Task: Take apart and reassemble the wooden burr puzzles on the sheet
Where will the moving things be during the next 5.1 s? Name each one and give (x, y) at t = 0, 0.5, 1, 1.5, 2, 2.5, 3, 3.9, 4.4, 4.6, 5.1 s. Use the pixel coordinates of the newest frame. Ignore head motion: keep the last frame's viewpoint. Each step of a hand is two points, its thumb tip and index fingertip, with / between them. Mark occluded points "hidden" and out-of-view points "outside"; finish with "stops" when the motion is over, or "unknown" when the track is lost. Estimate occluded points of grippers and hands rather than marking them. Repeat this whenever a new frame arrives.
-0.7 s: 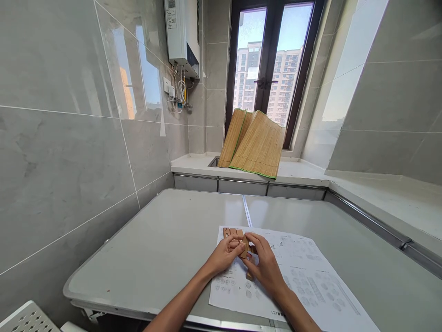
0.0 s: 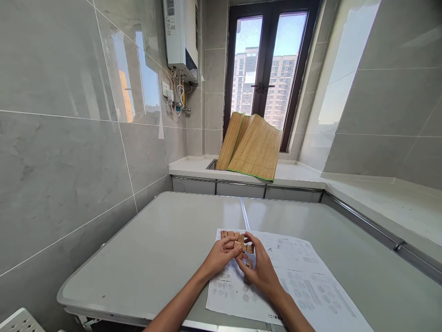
light notched wooden piece: (247, 279) (247, 279) (247, 279) (247, 279) (247, 279) (247, 279) (247, 279) (248, 256) (248, 250) (248, 251) (244, 251)
left hand: (243, 249)/(244, 241) (242, 247)/(246, 244) (242, 247)/(245, 247) (245, 249)/(244, 250) (248, 255)/(244, 261) (249, 264)/(242, 239) (247, 260)/(244, 241) (246, 259)/(240, 237) (247, 264)/(241, 237) (248, 266)/(242, 238) (248, 271)/(242, 241)
right hand: (241, 257)/(245, 234) (241, 257)/(242, 237) (242, 256)/(243, 237) (240, 257)/(242, 238) (250, 245)/(246, 249) (251, 242)/(250, 246) (262, 246)/(260, 244) (245, 263)/(250, 248) (253, 254)/(251, 248) stops

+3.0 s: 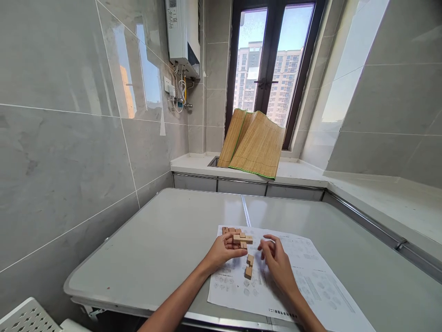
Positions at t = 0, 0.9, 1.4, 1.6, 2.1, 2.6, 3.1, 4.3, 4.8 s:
light wooden burr puzzle: (243, 240) (240, 238) (242, 242) (243, 243) (242, 246) (244, 248) (245, 249) (276, 238) (298, 239)
light notched wooden piece: (249, 267) (250, 251) (251, 245) (251, 246) (247, 246) (248, 249) hidden hidden hidden
reddish-brown wooden cross puzzle: (230, 231) (230, 231) (230, 231) (230, 231) (230, 231) (230, 231) (230, 231) (233, 240) (236, 238)
left hand: (248, 255)/(245, 237) (247, 254)/(241, 233) (249, 259)/(243, 233) (249, 261)/(243, 233) (249, 265)/(244, 237) (251, 268)/(246, 240) (252, 268)/(249, 241) (239, 253)/(233, 229) (244, 254)/(238, 228)
right hand: (263, 242)/(261, 240) (246, 258)/(251, 244) (254, 250)/(252, 244) (255, 251)/(251, 243) (255, 253)/(250, 245) (253, 253)/(250, 248) (253, 252)/(249, 248) (282, 236)/(282, 241) (299, 237)/(303, 245)

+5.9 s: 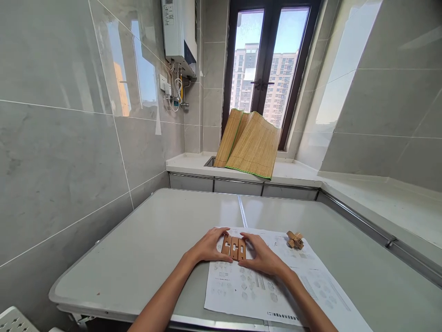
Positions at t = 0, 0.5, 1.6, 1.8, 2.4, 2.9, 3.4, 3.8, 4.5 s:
reddish-brown wooden cross puzzle: (230, 247) (221, 229) (232, 235) (233, 236) (237, 238) (238, 240) (237, 237) (230, 229) (233, 235)
reddish-brown slotted wooden piece: (234, 248) (235, 251) (235, 251) (235, 251) (235, 251) (235, 251) (235, 251) (235, 249) (253, 230)
reddish-brown slotted wooden piece: (242, 250) (242, 226) (241, 229) (242, 230) (237, 236) (235, 240) (234, 237) (228, 228) (229, 233)
left hand: (230, 266)/(231, 230) (216, 220)/(226, 223) (230, 234)/(233, 238) (231, 235)/(231, 241) (231, 232)/(230, 240) (233, 235)/(230, 241) (232, 232)/(230, 239) (227, 226)/(225, 231) (229, 226)/(228, 233)
right hand: (242, 265)/(241, 236) (249, 225)/(244, 221) (245, 237)/(240, 224) (244, 242)/(240, 225) (239, 250)/(238, 225) (236, 257)/(234, 229) (236, 254)/(240, 223) (234, 264)/(236, 233) (255, 232)/(257, 222)

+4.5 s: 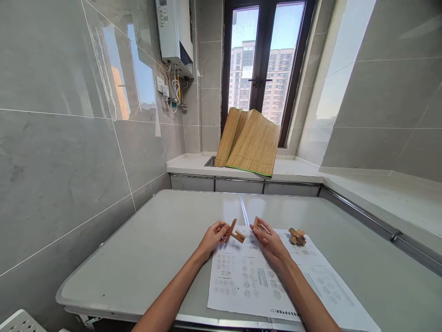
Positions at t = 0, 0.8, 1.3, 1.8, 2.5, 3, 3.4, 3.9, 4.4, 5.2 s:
reddish-brown wooden cross puzzle: (233, 233) (231, 244) (231, 246) (231, 246) (229, 253) (228, 255) (227, 255) (262, 222) (282, 228) (279, 231)
reddish-brown slotted wooden piece: (253, 228) (238, 230) (237, 238) (234, 241) hidden hidden hidden hidden hidden hidden
left hand: (230, 225)/(229, 232) (231, 229)/(232, 239) (233, 231)/(232, 241) (234, 235)/(231, 241) (234, 233)/(236, 241) (234, 234)/(237, 243) (235, 235)/(239, 246) (224, 223)/(225, 228) (228, 225)/(227, 232) (229, 227)/(226, 234)
right hand: (255, 230)/(258, 219) (247, 237)/(241, 232) (245, 238)/(242, 237) (242, 245)/(238, 242) (238, 252)/(241, 248) (237, 257)/(241, 253) (237, 261)/(236, 263) (259, 225)/(261, 226) (271, 222)/(272, 227) (257, 225)/(260, 231)

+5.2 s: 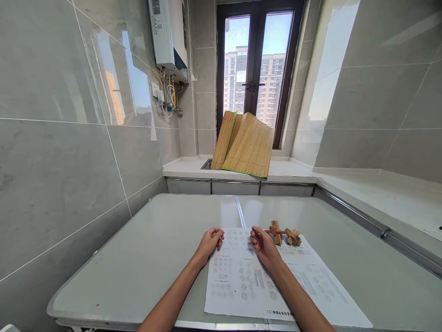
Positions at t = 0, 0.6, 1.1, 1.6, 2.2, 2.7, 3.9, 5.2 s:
light wooden burr puzzle: (293, 238) (293, 238) (289, 237) (295, 234) (232, 237) (234, 243) (233, 238) (220, 239)
left hand: (225, 230)/(222, 237) (224, 233)/(223, 238) (225, 233)/(224, 238) (225, 233)/(224, 239) (237, 246)/(237, 235) (235, 255)/(243, 245) (237, 252)/(237, 238) (219, 237)/(217, 241)
right hand: (253, 227)/(256, 233) (265, 231)/(265, 231) (296, 235)/(298, 238) (298, 232)/(300, 233) (241, 237)/(242, 242) (240, 253)/(233, 254) (240, 241)/(237, 237) (239, 245)/(242, 244)

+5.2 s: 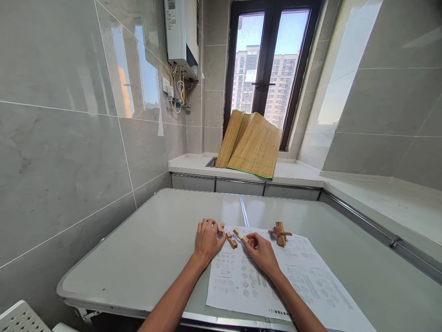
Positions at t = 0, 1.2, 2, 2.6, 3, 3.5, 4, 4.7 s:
light wooden burr puzzle: (224, 234) (231, 239) (225, 232) (216, 230) stops
reddish-brown wooden cross puzzle: (280, 233) (280, 233) (280, 233) (280, 233) (280, 233) (280, 228) (248, 228) (239, 236)
left hand: (223, 232)/(221, 236) (238, 248)/(238, 232) (234, 238)/(229, 224) (237, 241)/(240, 238) (237, 242)/(240, 244) (236, 243)/(240, 245) (238, 232)/(238, 223) (246, 252)/(241, 226)
right hand: (243, 241)/(245, 241) (243, 242)/(240, 246) (243, 241)/(240, 245) (267, 223)/(262, 229) (272, 223)/(268, 229) (271, 224)/(272, 229) (250, 236)/(254, 249) (248, 235)/(248, 242)

